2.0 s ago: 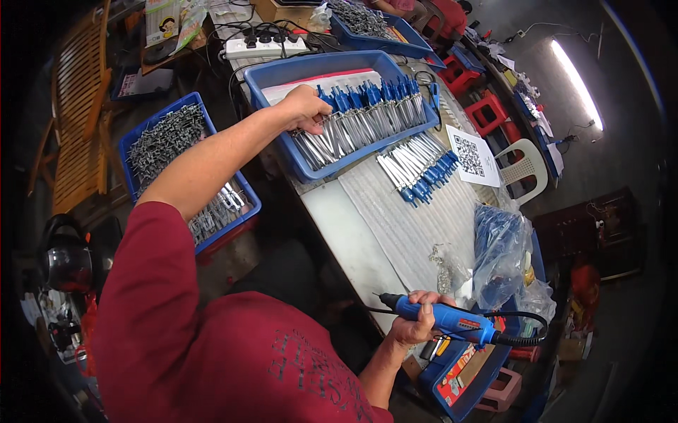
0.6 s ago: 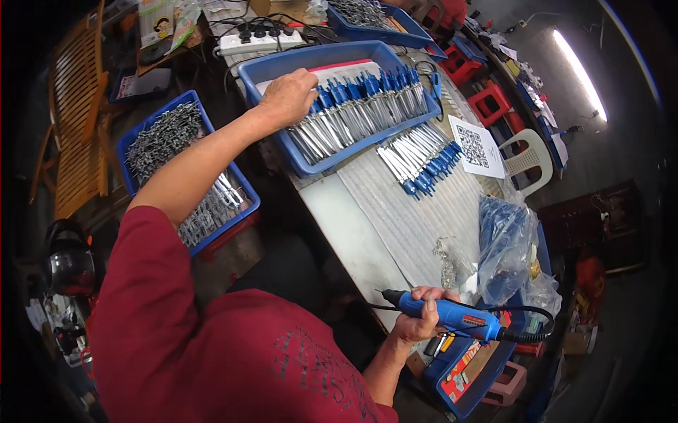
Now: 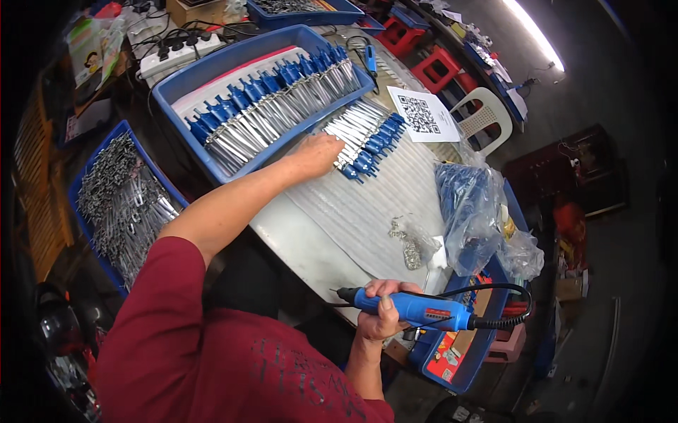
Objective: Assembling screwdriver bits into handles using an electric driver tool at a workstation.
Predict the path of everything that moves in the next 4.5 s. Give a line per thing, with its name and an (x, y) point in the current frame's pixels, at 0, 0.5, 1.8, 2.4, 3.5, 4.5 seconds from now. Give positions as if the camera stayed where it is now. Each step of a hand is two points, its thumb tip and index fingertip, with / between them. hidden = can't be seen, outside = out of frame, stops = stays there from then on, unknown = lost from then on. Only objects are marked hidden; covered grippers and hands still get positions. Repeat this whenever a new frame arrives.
blue electric screwdriver: (413, 309) (413, 308) (412, 304) (414, 306) (401, 301) (385, 288)
metal compass with blue handle: hidden hidden (358, 155) (306, 281) (306, 288) (308, 290)
left hand: (334, 157)/(333, 155) (341, 157)/(347, 151) (351, 159)/(349, 157) (303, 289)/(300, 294) (303, 298)/(300, 304) (307, 297)/(303, 306)
right hand: (385, 300)/(410, 282) (385, 301)/(411, 281) (386, 297)/(410, 279) (393, 298)/(415, 280) (375, 295)/(401, 272) (347, 275)/(378, 258)

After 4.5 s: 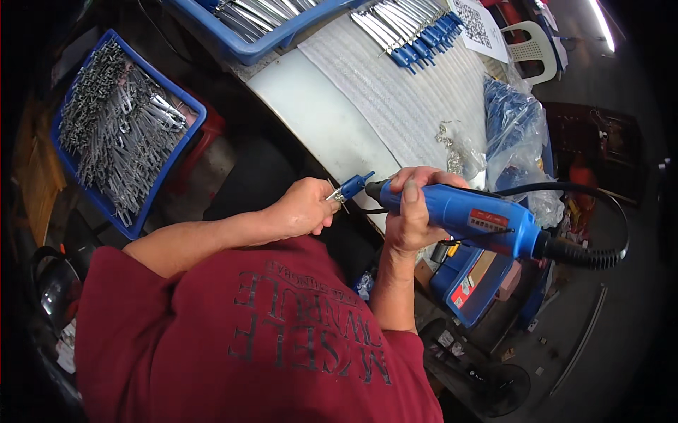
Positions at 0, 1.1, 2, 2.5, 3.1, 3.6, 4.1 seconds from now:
blue electric screwdriver: (456, 210) (456, 198) (477, 236) (471, 232) (469, 230) stops
metal compass with blue handle: (339, 195) (340, 195) (320, 118) outside (234, 3) (244, 4) outside
left hand: (337, 204)/(332, 215) (336, 205)/(331, 216) (325, 135)/(323, 135) outside outside outside outside
right hand: (409, 185)/(450, 170) (411, 168)/(450, 159) (452, 213)/(482, 201) (447, 215)/(479, 198) (445, 213)/(477, 193) (443, 210)/(473, 191) (446, 209)/(470, 193)

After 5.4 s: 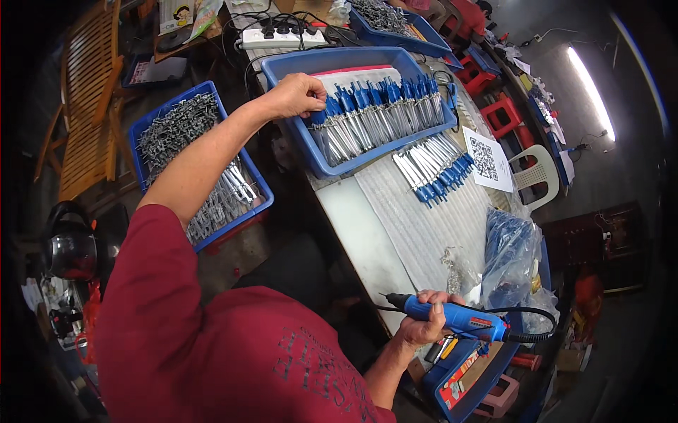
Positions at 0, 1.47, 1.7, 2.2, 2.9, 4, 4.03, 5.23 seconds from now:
left hand: (322, 106)/(319, 104) (321, 104)/(314, 102) (320, 107)/(315, 100) (319, 109)/(316, 99) (318, 113)/(318, 100) (314, 119)/(323, 109) (313, 119)/(323, 108) (406, 177)/(411, 175)

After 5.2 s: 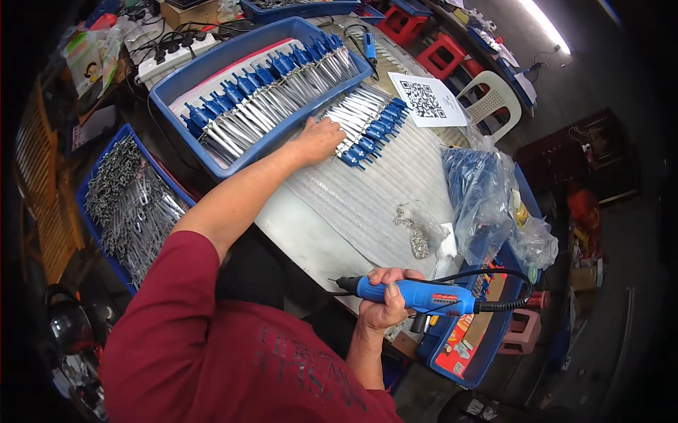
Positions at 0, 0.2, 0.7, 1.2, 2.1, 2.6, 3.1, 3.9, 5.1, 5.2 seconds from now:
blue electric screwdriver: (417, 295) (419, 296) (419, 304) (420, 308) (405, 296) (400, 289) (395, 271) (395, 274) (419, 297) (424, 298)
metal compass with blue handle: (339, 151) (336, 148) (344, 175) (305, 275) (310, 278) (310, 278) (312, 280) (311, 278) (305, 271) (296, 252)
left hand: (330, 146)/(337, 142) (330, 150)/(336, 140) (339, 181)/(334, 177) (303, 283)/(298, 290) (308, 286)/(303, 296) (308, 287)/(306, 296) (309, 287)/(304, 298) (310, 286)/(308, 296) (302, 280)/(298, 286) (296, 261)/(293, 270)
right hand: (393, 288)/(415, 270) (393, 288)/(416, 269) (396, 295)/(418, 276) (399, 296)/(422, 281) (378, 283)/(410, 265) (370, 278)/(401, 257) (357, 255)/(387, 244) (358, 261)/(389, 242) (393, 284)/(427, 267) (400, 285)/(429, 268)

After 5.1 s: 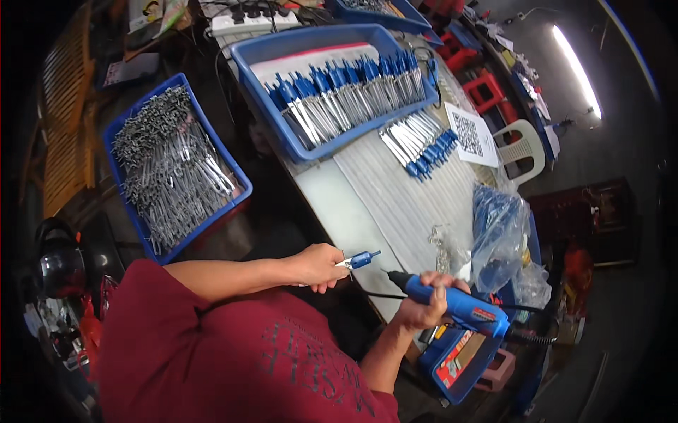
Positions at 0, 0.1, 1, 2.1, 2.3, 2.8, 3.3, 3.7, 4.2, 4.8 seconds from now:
metal compass with blue handle: (347, 263) (350, 245) (338, 93) hidden hidden hidden hidden hidden hidden hidden
metal compass with blue handle: hidden hidden hidden hidden hidden (401, 159) (401, 159) (393, 205) (344, 270) (346, 271)
left hand: (345, 271)/(338, 277) (351, 253)/(343, 260) (340, 90)/(335, 89) (395, 138)/(397, 134) (401, 152)/(403, 149) (404, 147)/(406, 146) (405, 149)/(408, 149) (381, 215)/(382, 212) (344, 276)/(338, 283) (344, 278)/(340, 285)
right hand: (438, 288)/(465, 279) (443, 290)/(465, 280) (433, 287)/(458, 277) (429, 286)/(452, 276) (430, 289)/(454, 278) (430, 293)/(451, 280) (431, 293)/(451, 280) (434, 292)/(455, 280) (436, 290)/(457, 279) (424, 281)/(451, 271)

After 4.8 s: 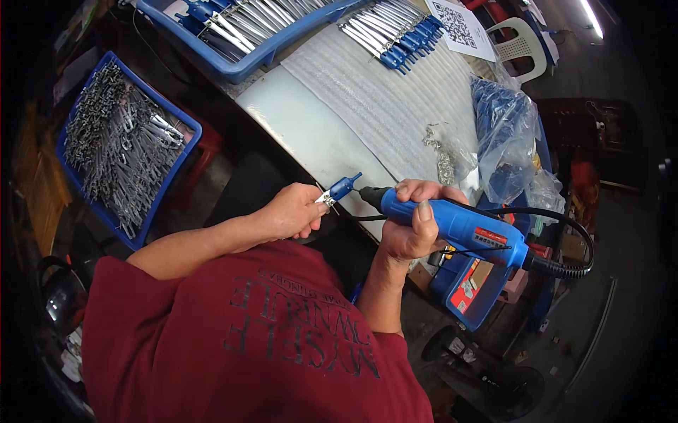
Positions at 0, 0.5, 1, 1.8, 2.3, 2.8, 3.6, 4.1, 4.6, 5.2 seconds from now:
blue electric screwdriver: (451, 221) (449, 217) (443, 206) (447, 203) (442, 196) (442, 180) (461, 231) (457, 225) (454, 222) (452, 220)
metal compass with blue handle: (327, 197) (328, 196) (330, 199) (331, 197) (331, 198) (332, 198) (295, 37) outside (251, 1) hidden
left hand: (324, 207)/(322, 217) (326, 206)/(321, 220) (326, 208)/(321, 221) (329, 207)/(323, 219) (329, 208)/(323, 218) (329, 206)/(325, 217) (303, 51)/(297, 57) outside outside outside
right hand: (421, 205)/(456, 188) (419, 201)/(455, 181) (400, 184)/(438, 166) (404, 185)/(441, 163) (395, 175)/(434, 156) (387, 160)/(419, 144) (436, 214)/(464, 198) (430, 209)/(457, 194) (425, 206)/(453, 190) (425, 206)/(454, 187)

